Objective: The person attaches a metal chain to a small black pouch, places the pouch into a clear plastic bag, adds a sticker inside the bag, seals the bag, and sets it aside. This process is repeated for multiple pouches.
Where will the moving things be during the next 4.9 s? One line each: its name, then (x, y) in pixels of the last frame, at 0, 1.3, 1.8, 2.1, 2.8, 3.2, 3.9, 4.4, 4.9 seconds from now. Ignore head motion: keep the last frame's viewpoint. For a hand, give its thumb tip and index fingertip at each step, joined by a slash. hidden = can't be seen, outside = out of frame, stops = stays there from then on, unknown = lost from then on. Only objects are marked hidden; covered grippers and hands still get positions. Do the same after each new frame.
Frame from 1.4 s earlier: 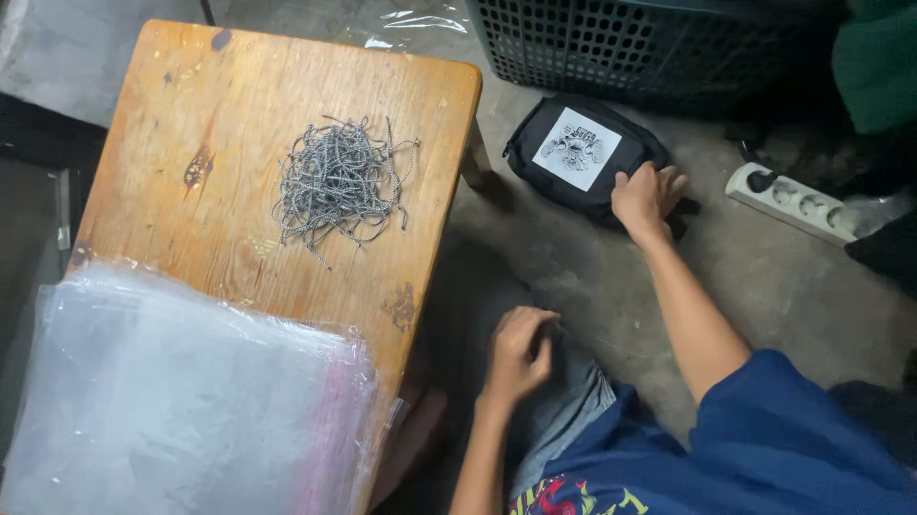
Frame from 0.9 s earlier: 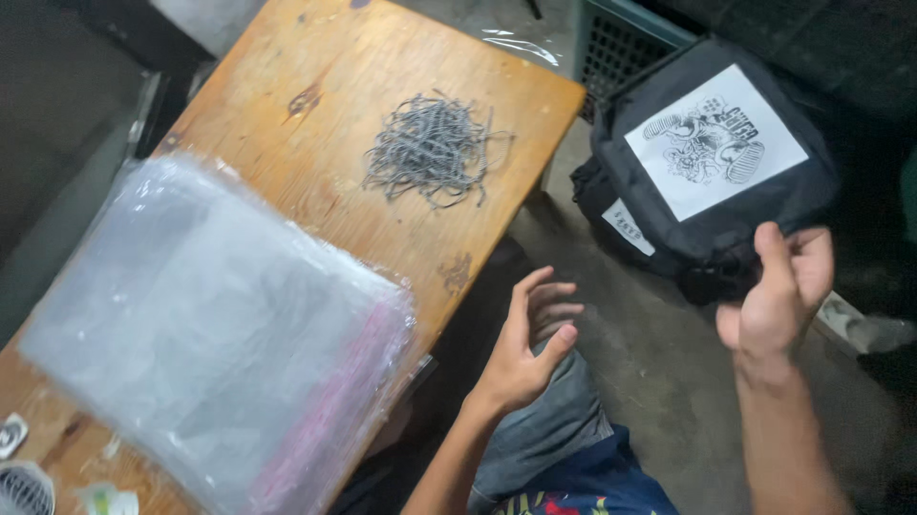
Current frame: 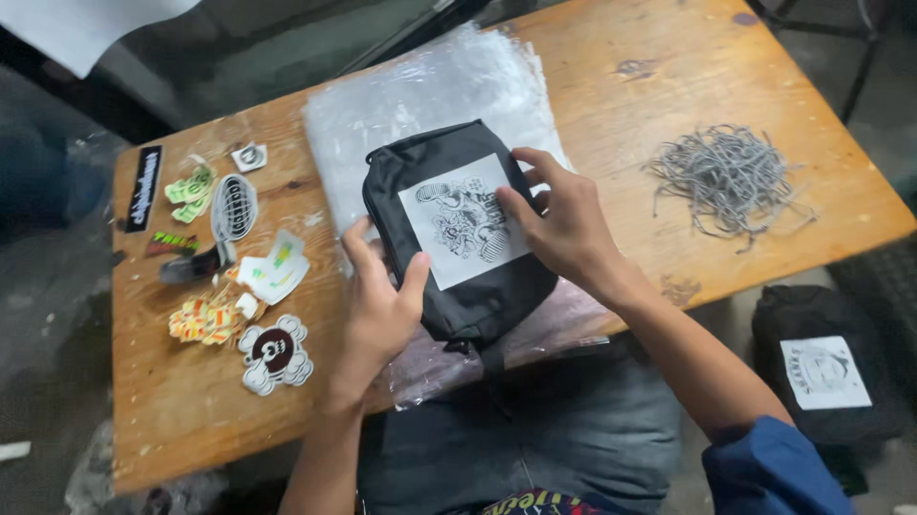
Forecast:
skull and crossbones tag: (274, 353) (274, 353) (274, 353) (274, 353) (347, 190) (414, 177) (423, 196) stops
thin gray chain-like string: hidden (438, 221) (406, 199) (387, 186) (342, 155) hidden hidden hidden hidden
left hand: (419, 257)/(374, 217) (450, 240)/(461, 238) (468, 289)/(475, 267) (444, 407)/(443, 414) (297, 232)/(287, 202) (396, 173)/(401, 178) (410, 188)/(418, 191) stops
right hand: (508, 192)/(519, 153) (427, 196)/(429, 206) (269, 272)/(275, 266) (261, 361)/(264, 305) (351, 162)/(372, 180) (443, 137)/(444, 141) (440, 174)/(439, 179) (446, 180)/(449, 188) (446, 175)/(449, 184)

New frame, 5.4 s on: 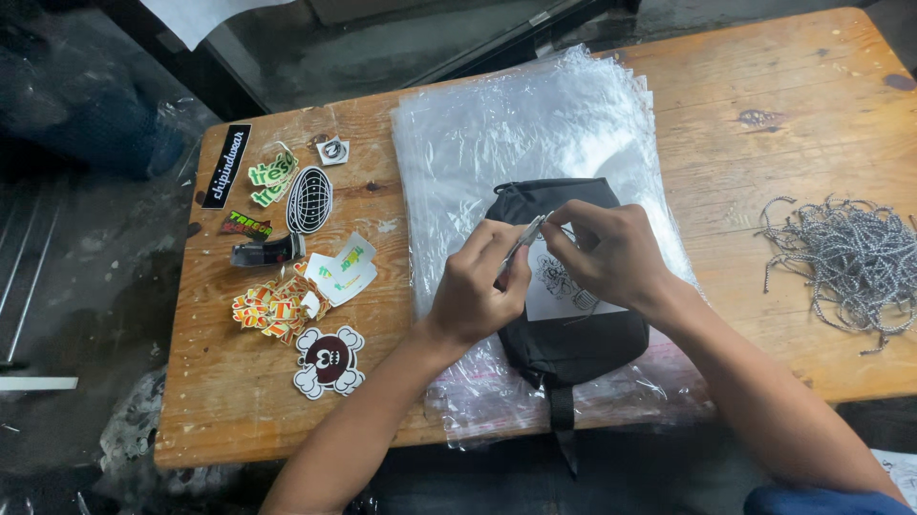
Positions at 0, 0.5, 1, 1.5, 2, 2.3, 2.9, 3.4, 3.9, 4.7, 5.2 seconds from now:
black pouch with white printed patch: (570, 286) (570, 286) (570, 286) (569, 264) (554, 219) (553, 218) (552, 222) (550, 218) (541, 216) stops
skull and crossbones tag: (523, 240) (526, 239) (538, 248) (552, 230) (587, 203) (572, 229) (572, 234) (572, 234) (558, 251) (562, 261) (558, 266)
thin gray chain-like string: hidden (603, 296) (589, 228) (606, 223) (595, 248) (588, 264) (574, 298) (555, 278) (552, 280) (549, 250) (540, 250)
left hand: (521, 245)/(531, 236) (524, 247)/(536, 236) (530, 261)/(544, 250) (498, 242)/(490, 223) (541, 350)/(587, 327) (544, 333)/(580, 322) (534, 287)/(567, 281) (551, 284)/(551, 301) (527, 261)/(527, 281) (538, 251)/(542, 247) (534, 248)/(540, 251)
right hand: (550, 229)/(550, 234) (557, 222)/(537, 224) (620, 189)/(621, 194) (634, 195)/(640, 207) (606, 206)/(605, 200) (590, 279)/(584, 278) (585, 315)/(581, 314) (579, 284)/(570, 287) (598, 249)/(569, 241) (559, 238)/(556, 232) (542, 258)/(539, 246)

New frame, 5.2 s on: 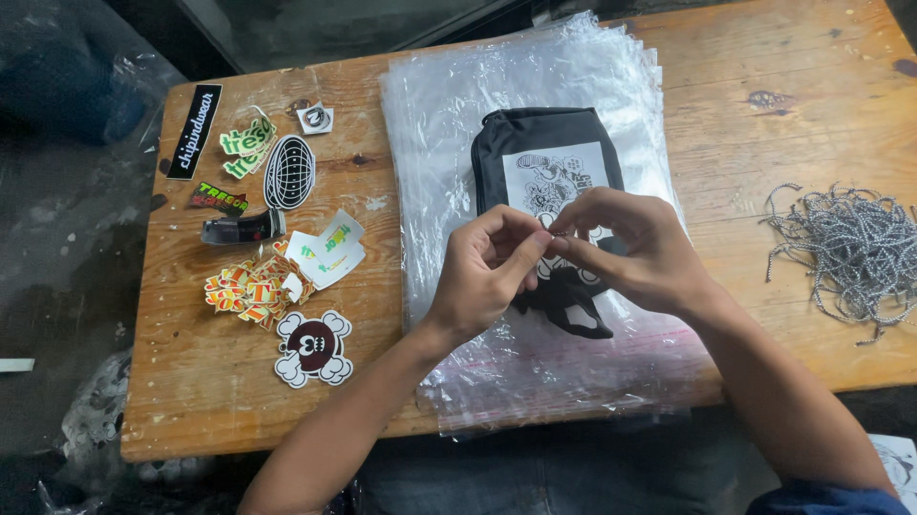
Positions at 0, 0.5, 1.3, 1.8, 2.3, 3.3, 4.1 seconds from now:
thin gray chain-like string: (550, 237) (550, 240) (552, 251) (549, 269) (554, 263) (556, 252) (544, 253)
left hand: (545, 235)/(550, 238) (548, 239)/(554, 239) (542, 249)/(556, 244) (543, 257)/(556, 260) (540, 252)/(550, 257) (552, 254)/(560, 253) (543, 242)/(546, 251)
right hand: (552, 247)/(550, 233) (555, 245)/(548, 231) (548, 253)/(553, 248) (560, 271)/(549, 260) (565, 261)/(557, 259) (560, 242)/(560, 259) (554, 249)/(550, 258)

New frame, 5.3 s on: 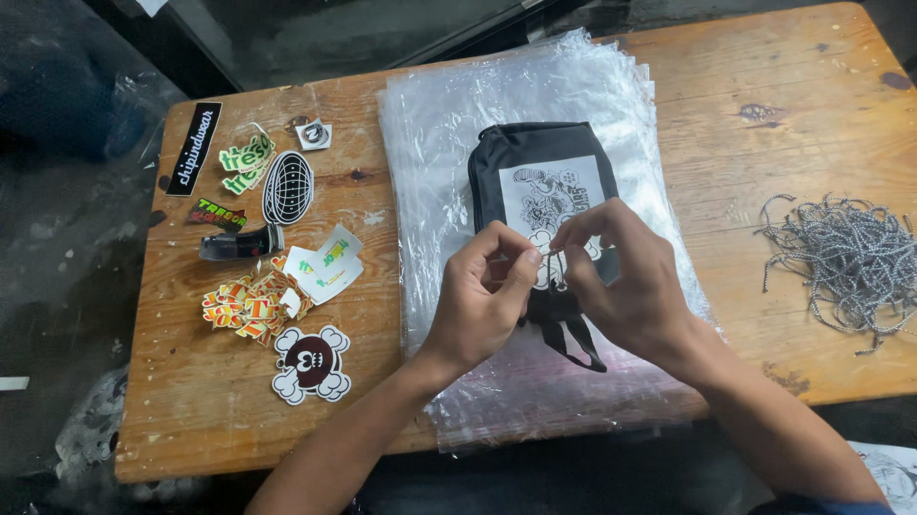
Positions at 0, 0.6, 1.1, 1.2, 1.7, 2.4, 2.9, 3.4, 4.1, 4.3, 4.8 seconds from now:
black pouch with white printed patch: (546, 212) (546, 212) (539, 228) (540, 228) (539, 230) (546, 227) (575, 238) (702, 391) (742, 448) (682, 471) (651, 322)
skull and crossbones tag: (562, 259) (559, 266) (568, 281) (589, 262) (551, 236) (538, 247) (576, 275) (717, 430) (786, 505) outside (656, 359)
thin gray chain-like string: (547, 263) (555, 279) (546, 326) (553, 312) (550, 297) (543, 306) (589, 345) outside outside outside (665, 424)
clear plastic bag: (539, 235) (539, 235) (539, 235) (539, 235) (539, 235) (539, 235) (539, 235) (539, 235) (534, 245) (545, 249) (551, 261)
left hand: (535, 256)/(542, 265) (542, 274)/(544, 283) (502, 255)/(497, 253) (501, 253)/(494, 254) (498, 238)/(492, 253) (490, 238)/(469, 225) (546, 268)/(508, 291) (571, 378)/(544, 358) (542, 341)/(533, 344) (553, 325)/(549, 334) (600, 370)/(614, 363)
right hand: (571, 245)/(566, 246) (571, 258)/(568, 250) (568, 292)/(576, 241) (582, 267)/(582, 230) (573, 231)/(550, 233) (578, 215)/(624, 216) (664, 273)/(665, 231) (775, 460)/(759, 406) outside/(834, 473) outside/(784, 495) (723, 410)/(716, 371)

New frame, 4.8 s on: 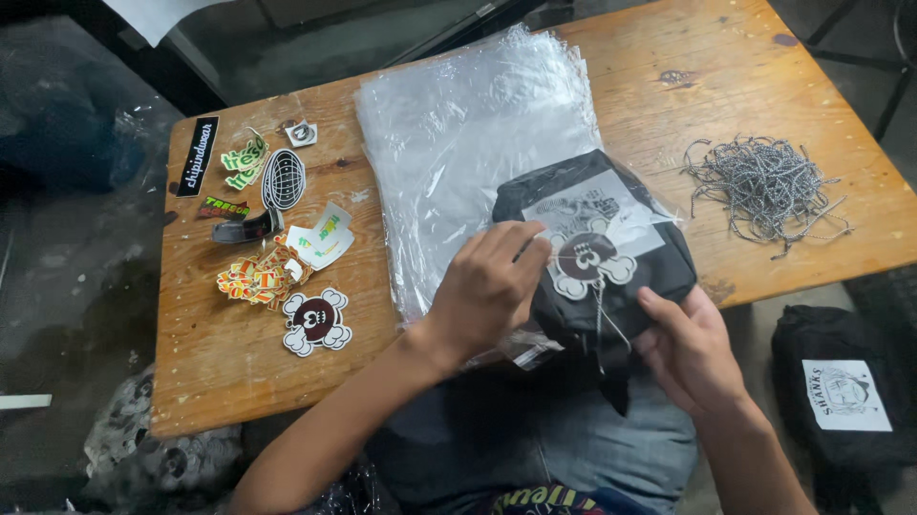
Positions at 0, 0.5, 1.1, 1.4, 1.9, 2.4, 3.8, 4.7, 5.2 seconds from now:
black pouch with white printed patch: (596, 250) (540, 175) (536, 160) (533, 155) (525, 166) stops
skull and crossbones tag: (587, 259) (533, 176) (533, 165) (528, 159) (520, 177) stops
oval globe sticker: (284, 179) (284, 179) (284, 179) (284, 179) (284, 179) (284, 179) (284, 179) (278, 115) (584, 224)
left hand: (537, 262)/(545, 252) (547, 257)/(555, 248) (460, 324)/(445, 275) (436, 317)/(430, 285) (435, 323)/(434, 304) (476, 266)/(458, 239) (131, 208)/(152, 227) (134, 218)/(155, 244) (216, 222)/(229, 238)
right hand: (644, 291)/(639, 266) (575, 213)/(563, 208) (556, 215)/(555, 211) (562, 209)/(571, 212) (549, 262)/(598, 257) (605, 254)/(610, 233) (318, 170)/(332, 171) (286, 91)/(298, 108) (622, 233)/(620, 210)

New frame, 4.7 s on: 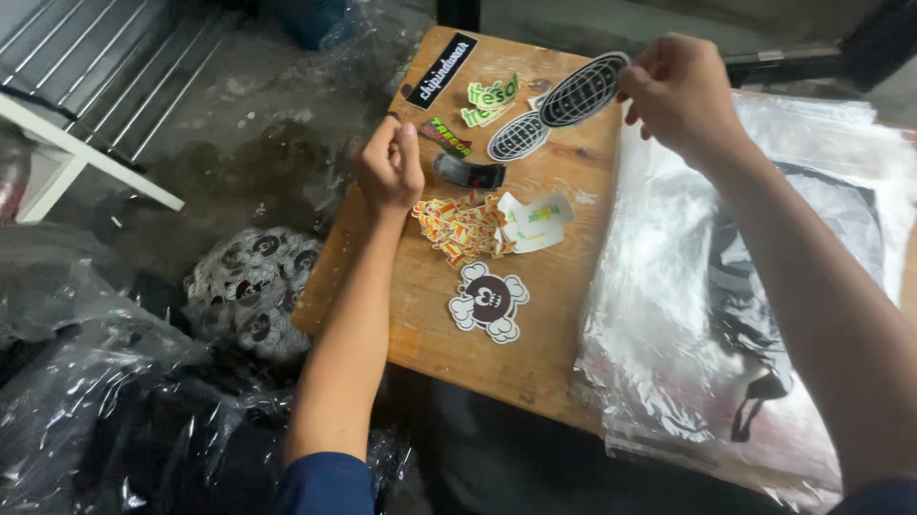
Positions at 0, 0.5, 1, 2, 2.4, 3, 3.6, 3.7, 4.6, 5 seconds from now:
clear plastic bag: (752, 293) (752, 293) (770, 300) (792, 308) (803, 306) (805, 311) (805, 317) (810, 316) (819, 272) (819, 272)
oval globe sticker: (585, 90) (900, 409) outside (855, 275) (849, 267) (855, 275) stops
left hand: (407, 129)/(402, 161) (565, 211)/(558, 232) (720, 428)/(764, 412) (708, 425)/(780, 419) (718, 420)/(768, 404) (630, 426)/(705, 396) (621, 435)/(700, 409) (640, 438)/(702, 411) (714, 324)/(722, 356) (725, 303)/(738, 351)
right hand: (624, 74)/(624, 98) outside outside (753, 353)/(826, 312) (709, 345)/(808, 291) outside/(845, 480) outside/(895, 458) outside/(883, 451) outside/(903, 392) outside/(902, 400)

